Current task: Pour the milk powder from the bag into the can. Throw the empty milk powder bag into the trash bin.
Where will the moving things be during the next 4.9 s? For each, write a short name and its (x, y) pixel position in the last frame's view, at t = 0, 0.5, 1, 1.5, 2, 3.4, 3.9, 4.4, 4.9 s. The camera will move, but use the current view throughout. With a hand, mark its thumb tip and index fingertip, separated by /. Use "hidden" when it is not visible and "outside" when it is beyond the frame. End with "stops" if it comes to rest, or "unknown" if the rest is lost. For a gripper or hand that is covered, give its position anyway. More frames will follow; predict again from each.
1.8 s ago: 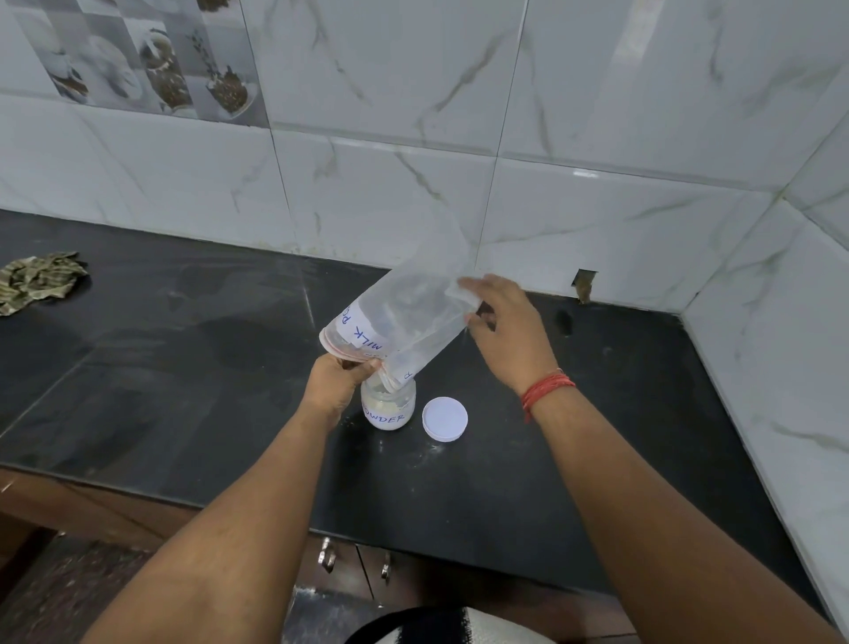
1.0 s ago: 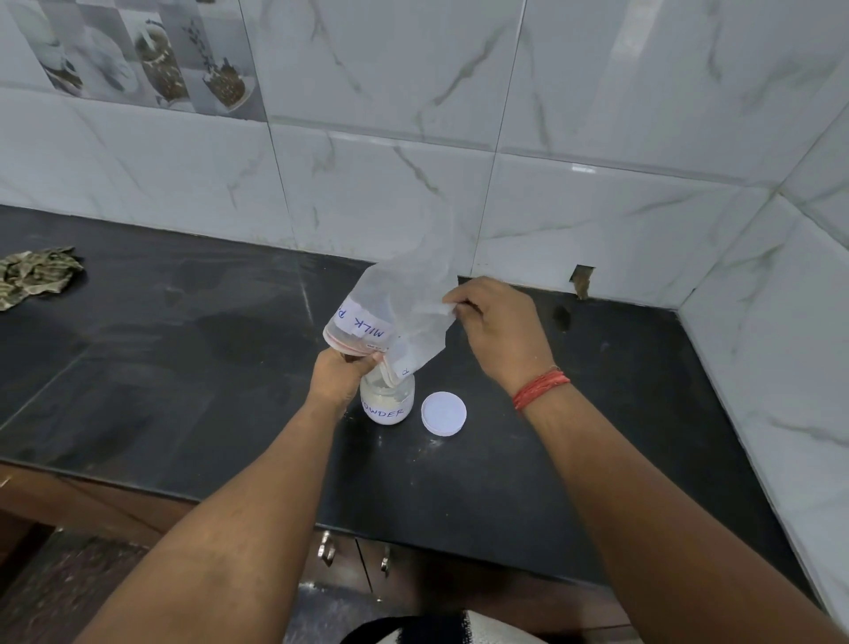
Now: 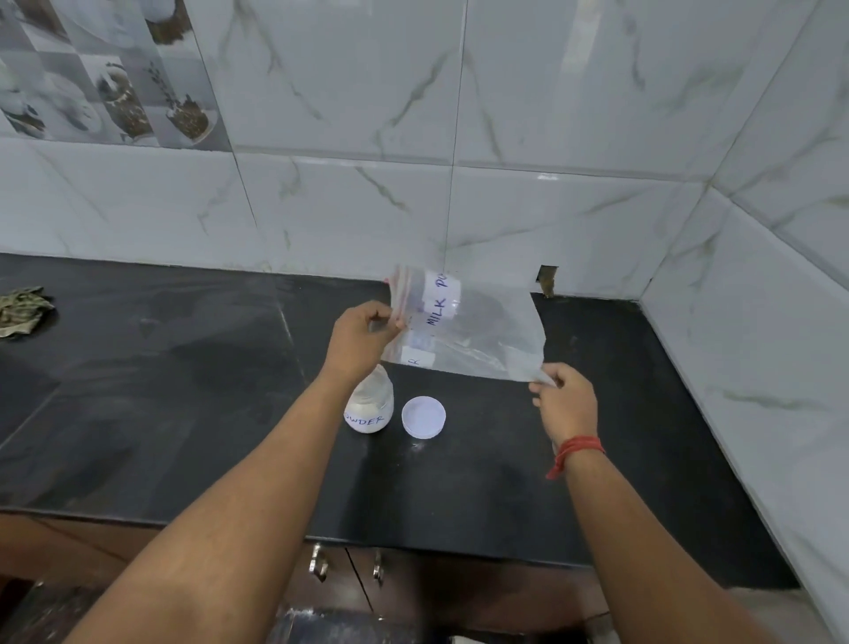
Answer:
clear zip bag labeled milk powder: (467, 328) (514, 389) (560, 407) (597, 404) (581, 394) (535, 363) (533, 376) (547, 412) (563, 434)
left hand: (400, 323)/(399, 326) (502, 334)/(515, 331) (581, 371)/(596, 374) (553, 348)/(560, 350) (539, 363)/(524, 351) (469, 337)/(481, 325) (449, 324)/(461, 326) (484, 395)/(485, 382) (505, 424)/(500, 406)
right hand: (537, 388)/(528, 377) (585, 429)/(565, 399) (604, 401)/(613, 365) (648, 395)/(646, 392) (642, 374)/(641, 371) (590, 365)/(586, 343) (604, 355)/(597, 353) (617, 392)/(602, 395) (618, 428)/(622, 418)

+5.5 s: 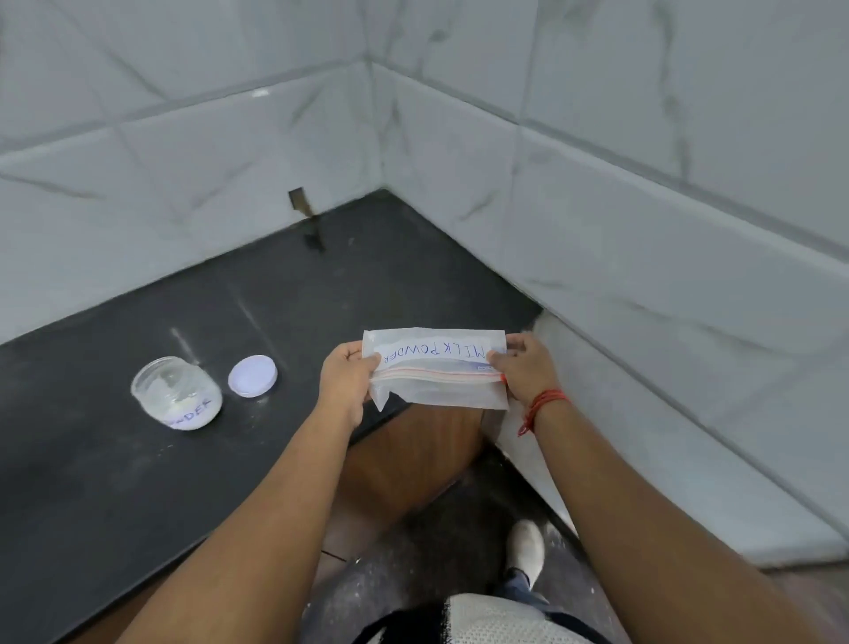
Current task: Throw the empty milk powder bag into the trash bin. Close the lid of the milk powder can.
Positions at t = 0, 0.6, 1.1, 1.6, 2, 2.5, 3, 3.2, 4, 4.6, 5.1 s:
clear zip bag labeled milk powder: (436, 367) outside hidden hidden hidden hidden outside outside hidden hidden hidden
left hand: (376, 360)/(374, 350) (722, 557)/(724, 534) outside unknown
right hand: (491, 353)/(499, 344) outside unknown

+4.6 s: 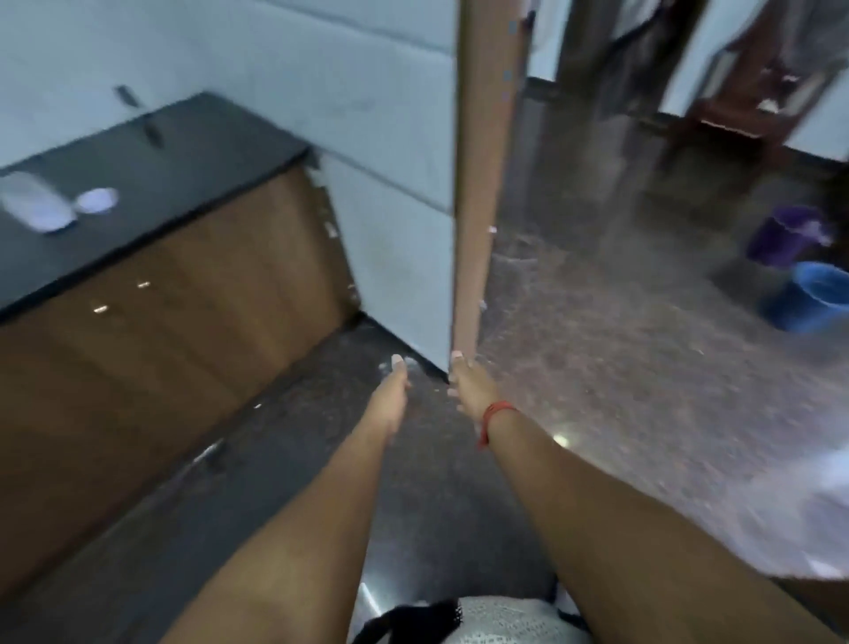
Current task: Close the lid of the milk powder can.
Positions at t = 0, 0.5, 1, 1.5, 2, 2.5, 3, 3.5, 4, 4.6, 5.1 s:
round white lid: (96, 200) (96, 200) (96, 200) (96, 200) (96, 200) (80, 205) (28, 154) outside (1, 184) outside outside
left hand: (400, 356)/(421, 379) (209, 330)/(240, 342) (106, 235)/(137, 247) outside/(21, 196) outside (33, 186)/outside (34, 189)/outside (33, 185)/outside (37, 189)/outside (34, 186)/outside (36, 188)/outside
right hand: (454, 353)/(443, 377) (253, 312)/(258, 335) (147, 219)/(155, 238) (60, 162)/(67, 178) (56, 187)/(59, 185) (75, 201)/(68, 200) (8, 148)/(30, 149) outside (10, 183)/outside outside outside

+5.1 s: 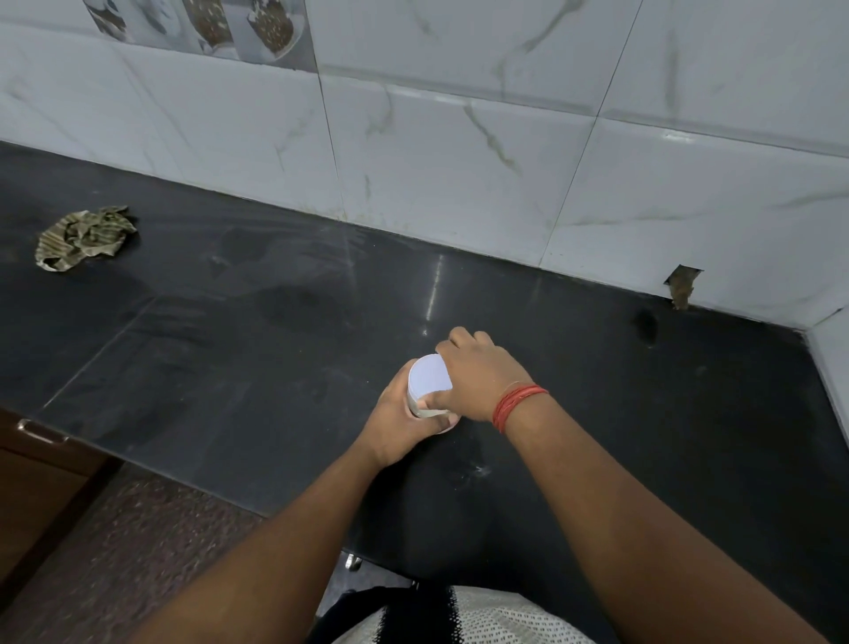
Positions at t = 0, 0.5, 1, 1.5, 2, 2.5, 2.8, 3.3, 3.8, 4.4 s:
small clear labeled jar: (427, 410) (426, 409) (426, 409) (424, 410) (436, 410) (441, 410) (486, 418) (616, 448) (632, 448) (632, 449)
round white lid: (430, 378) (430, 381) (431, 381) (429, 381) (437, 379) (446, 380) (493, 386) (634, 416) (650, 415) (651, 418)
left hand: (455, 419)/(438, 362) (456, 419)/(438, 363) (453, 420)/(436, 365) (462, 419)/(439, 364) (413, 367)/(410, 349) (435, 370)/(445, 361) (482, 381)/(488, 368) (607, 418)/(624, 402) (633, 422)/(633, 400) (628, 410)/(620, 405)
right hand: (422, 397)/(434, 348) (428, 402)/(429, 356) (433, 400)/(422, 347) (432, 400)/(424, 349) (474, 383)/(480, 377) (472, 388)/(468, 376) (524, 396)/(511, 379) (659, 415)/(632, 401) (673, 408)/(645, 399) (678, 401)/(648, 397)

